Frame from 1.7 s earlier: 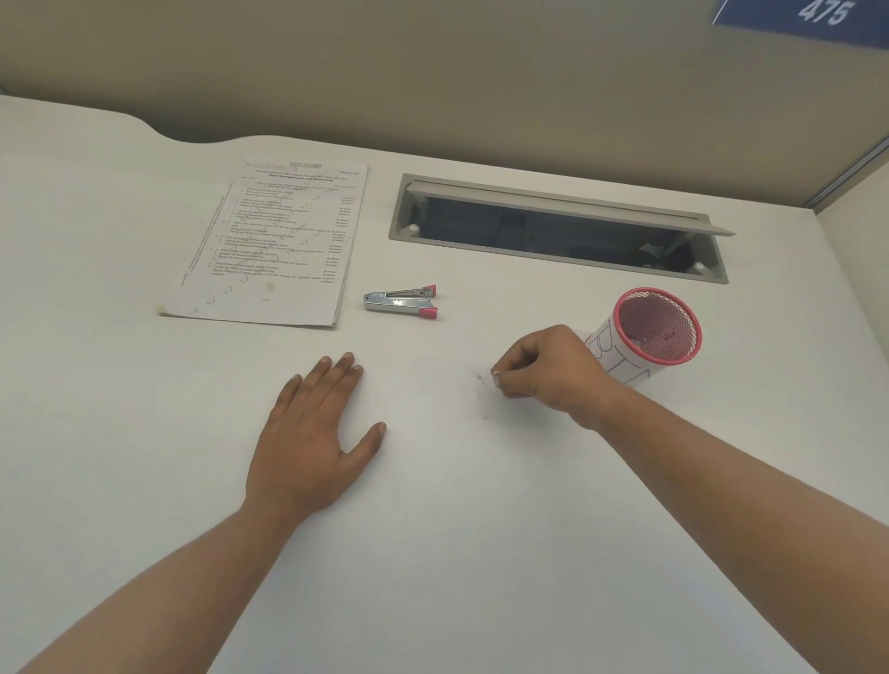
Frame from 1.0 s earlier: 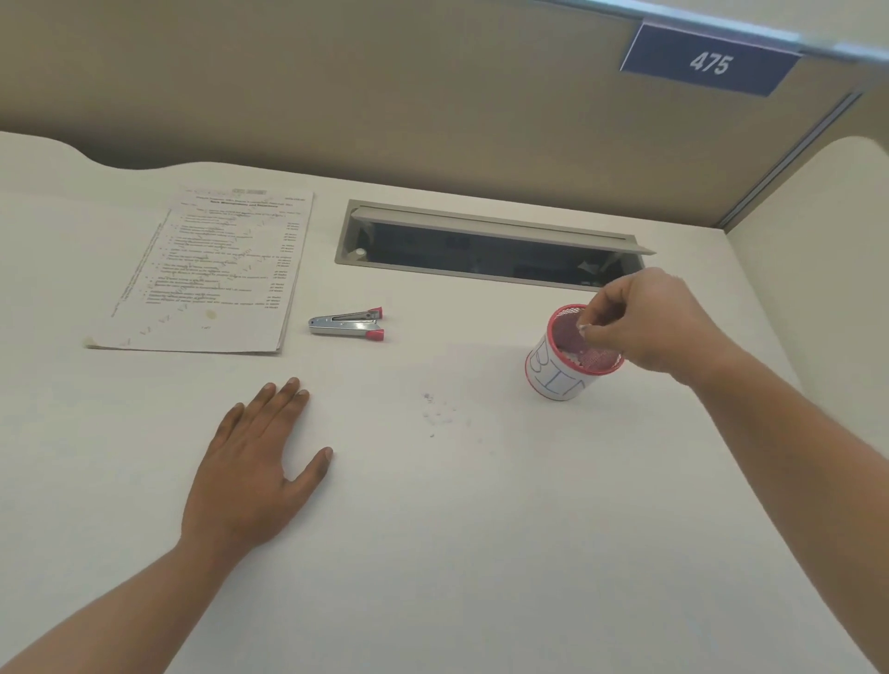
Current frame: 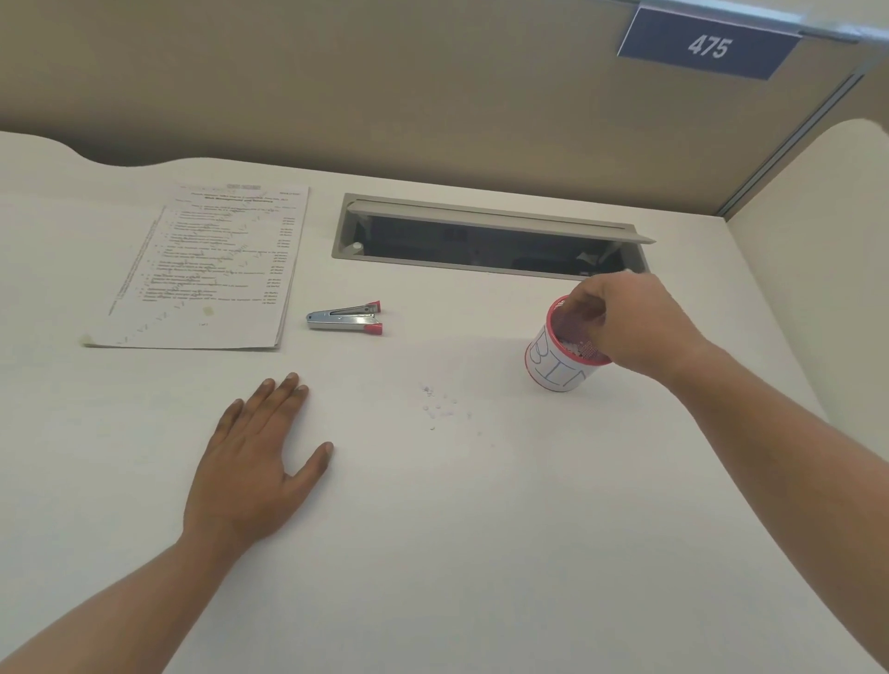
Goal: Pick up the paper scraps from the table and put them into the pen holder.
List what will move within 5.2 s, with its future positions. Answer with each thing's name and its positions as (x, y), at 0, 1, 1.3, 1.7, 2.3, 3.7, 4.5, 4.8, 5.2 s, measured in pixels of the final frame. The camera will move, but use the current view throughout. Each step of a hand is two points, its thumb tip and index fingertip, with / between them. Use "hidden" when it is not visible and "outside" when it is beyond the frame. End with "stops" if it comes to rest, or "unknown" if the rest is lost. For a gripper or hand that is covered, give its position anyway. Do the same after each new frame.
cluster of tiny paper scraps: (439, 407) (439, 407) (439, 407) (439, 407) (439, 407) (463, 414) (428, 418) (440, 419) (543, 348)
right hand: (608, 316)/(569, 307) (439, 442)/(467, 389) (410, 376)/(407, 348) (454, 375)/(420, 361) (405, 527)/(400, 457) (471, 414)/(462, 394) (449, 420)/(442, 418) (448, 425)/(449, 422) (538, 362)/(542, 360)

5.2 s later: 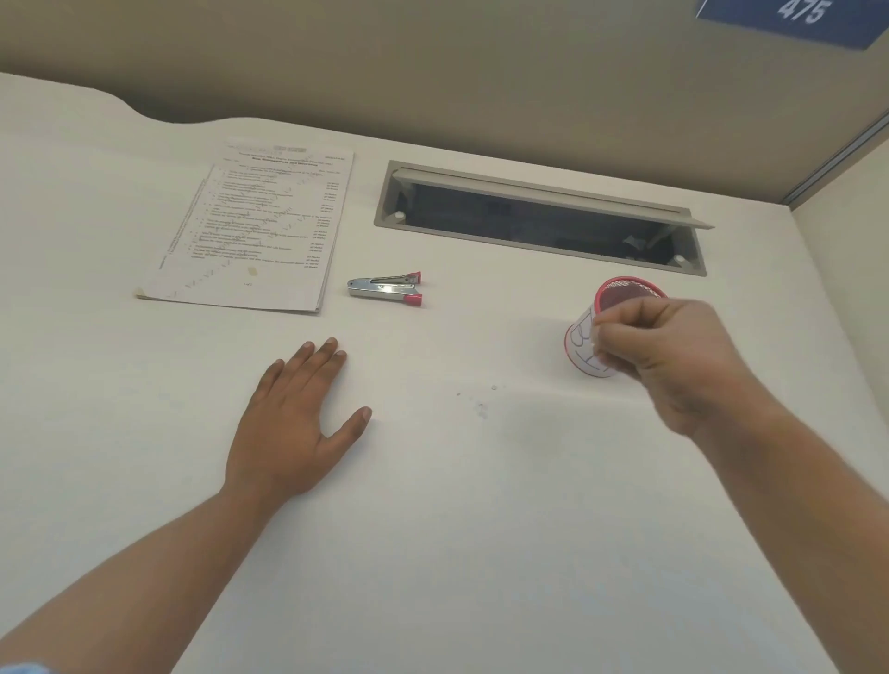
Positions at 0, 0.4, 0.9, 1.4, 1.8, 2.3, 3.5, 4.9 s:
cluster of tiny paper scraps: (596, 328) (644, 293) hidden hidden hidden hidden hidden hidden
few tiny paper scraps: (482, 402) (482, 402) (482, 402) (482, 402) (482, 402) hidden hidden (632, 314)
right hand: (588, 342)/(594, 339) (651, 297)/(640, 301) (654, 317)/(622, 310) (620, 297)/(591, 300) (538, 388)/(517, 397) (491, 401)/(455, 394) (514, 400)/(504, 416) (644, 307)/(631, 308)

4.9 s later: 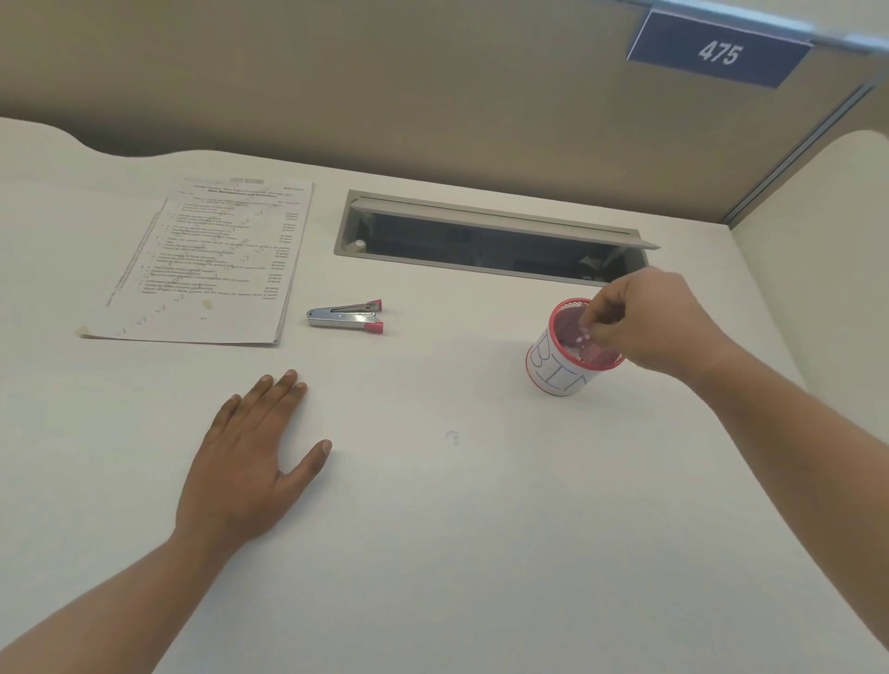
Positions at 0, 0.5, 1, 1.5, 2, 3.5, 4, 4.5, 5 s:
small clump of paper scraps: (453, 438) (453, 438) (453, 438) hidden hidden (449, 423) (583, 308) hidden hidden
right hand: (593, 328)/(581, 330) (600, 314)/(574, 312) (575, 323)/(556, 317) (467, 427)/(460, 435) (475, 430)/(466, 446) (455, 425)/(457, 422) (587, 317)/(589, 317) (588, 330)/(574, 330) (596, 317)/(572, 315)

